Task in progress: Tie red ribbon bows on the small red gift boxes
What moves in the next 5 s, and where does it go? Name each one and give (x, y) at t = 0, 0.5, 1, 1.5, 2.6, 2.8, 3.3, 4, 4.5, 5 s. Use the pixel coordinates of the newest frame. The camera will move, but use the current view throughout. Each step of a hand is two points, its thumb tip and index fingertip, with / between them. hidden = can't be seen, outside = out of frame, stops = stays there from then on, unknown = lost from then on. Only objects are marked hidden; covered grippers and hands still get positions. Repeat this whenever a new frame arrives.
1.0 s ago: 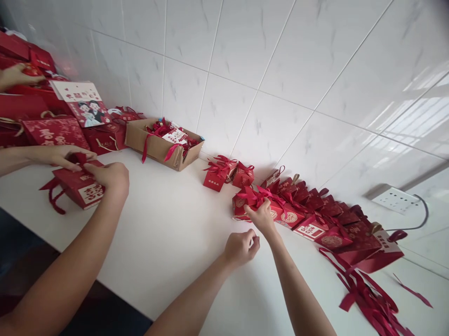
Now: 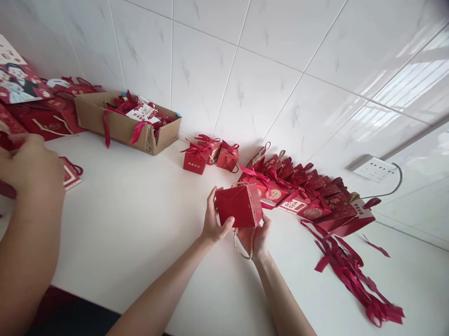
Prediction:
small red gift box with ribbon and rope handles: (239, 206) (235, 215) (237, 212) (232, 214) (227, 217) (229, 220) (239, 224) (243, 233) (246, 234) (249, 234)
left hand: (233, 216)/(217, 187) (220, 208)/(227, 196) (231, 206)/(230, 198) (222, 199)/(221, 204) (224, 207)/(226, 201) (220, 201)/(221, 204) (231, 223)/(222, 228) (234, 195)/(230, 208) (272, 190)/(279, 187) (279, 183)/(280, 186)
right hand: (261, 211)/(242, 203) (242, 236)/(251, 214) (255, 220)/(255, 210) (252, 215)/(250, 218) (242, 207)/(240, 210) (248, 204)/(246, 209) (256, 213)/(252, 215) (263, 214)/(252, 213) (277, 192)/(269, 202) (289, 185)/(283, 207)

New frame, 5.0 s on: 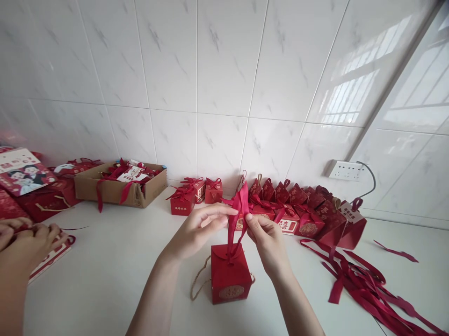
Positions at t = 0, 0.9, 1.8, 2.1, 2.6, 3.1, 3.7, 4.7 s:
small red gift box with ribbon and rope handles: (230, 274) (221, 293) outside outside outside outside outside outside
left hand: (230, 217)/(238, 217) (214, 285)/(203, 294) outside outside outside outside outside (200, 331)/outside
right hand: (245, 215)/(251, 236) (236, 277)/(244, 290) (234, 334)/outside (241, 334)/outside outside outside outside outside

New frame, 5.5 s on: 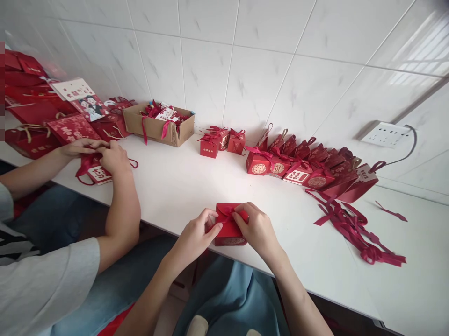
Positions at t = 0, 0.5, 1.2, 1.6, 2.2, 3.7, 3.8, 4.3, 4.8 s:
left hand: (220, 224)/(218, 222) (220, 223)/(223, 226) (232, 198)/(232, 199) (240, 199)/(238, 202) (230, 207)/(233, 210) (232, 208)/(233, 221) (232, 207)/(233, 221) (234, 209)/(235, 221) (226, 211)/(225, 216)
right hand: (237, 213)/(235, 216) (237, 212)/(231, 210) (238, 214)/(230, 216) (238, 215)/(232, 219) (239, 212)/(235, 215) (238, 225)/(236, 220) (240, 224)/(236, 220) (240, 219)/(237, 217) (250, 218)/(245, 217)

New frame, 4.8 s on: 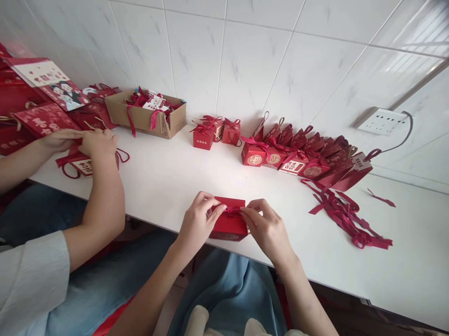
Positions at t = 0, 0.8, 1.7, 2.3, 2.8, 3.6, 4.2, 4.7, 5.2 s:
left hand: (221, 206)/(220, 210) (214, 214)/(213, 222) (220, 219)/(229, 216) (217, 213)/(214, 219) (218, 211)/(215, 222) (219, 214)/(215, 219) (223, 216)/(234, 213) (223, 216)/(233, 212) (222, 217)/(240, 209)
right hand: (245, 211)/(240, 211) (254, 224)/(242, 215) (227, 195)/(231, 197) (239, 210)/(253, 231) (241, 214)/(243, 226) (222, 200)/(223, 202) (244, 181)/(241, 188) (250, 200)/(254, 204) (251, 214)/(251, 219)

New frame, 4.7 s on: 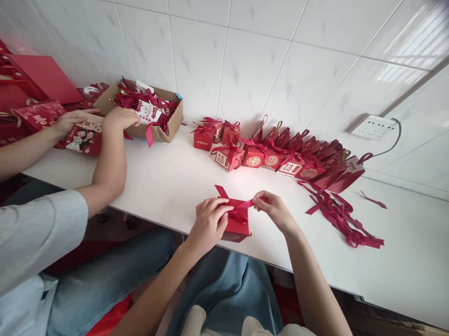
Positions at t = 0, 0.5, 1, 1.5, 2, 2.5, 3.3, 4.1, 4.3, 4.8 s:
left hand: (223, 213)/(233, 209) (223, 215)/(240, 207) (224, 213)/(237, 202) (224, 212)/(237, 201) (220, 212)/(215, 221) (218, 210)/(213, 221) (220, 215)/(219, 221) (224, 219)/(239, 213) stops
right hand: (250, 198)/(253, 202) (251, 211)/(251, 216) (242, 213)/(246, 222) (248, 208)/(251, 216) (242, 209)/(252, 228) (247, 209)/(256, 221) (223, 203)/(223, 206) (250, 192)/(250, 206) (242, 192)/(242, 193) (251, 207)/(250, 213)

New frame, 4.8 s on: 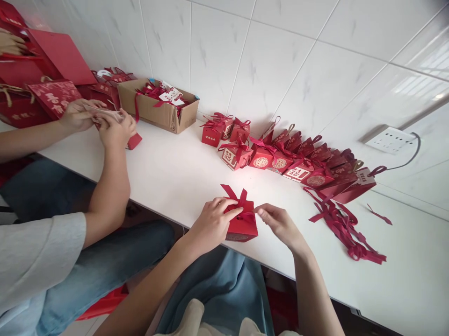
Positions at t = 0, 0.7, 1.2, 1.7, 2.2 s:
left hand: (226, 217)/(243, 211) (225, 218)/(243, 211) (224, 212)/(231, 200) (225, 211)/(216, 222) (225, 209)/(215, 221)
right hand: (257, 208)/(254, 215) (249, 212)/(254, 228) (253, 213)/(253, 213) (252, 210)/(261, 227) (257, 213)/(262, 229)

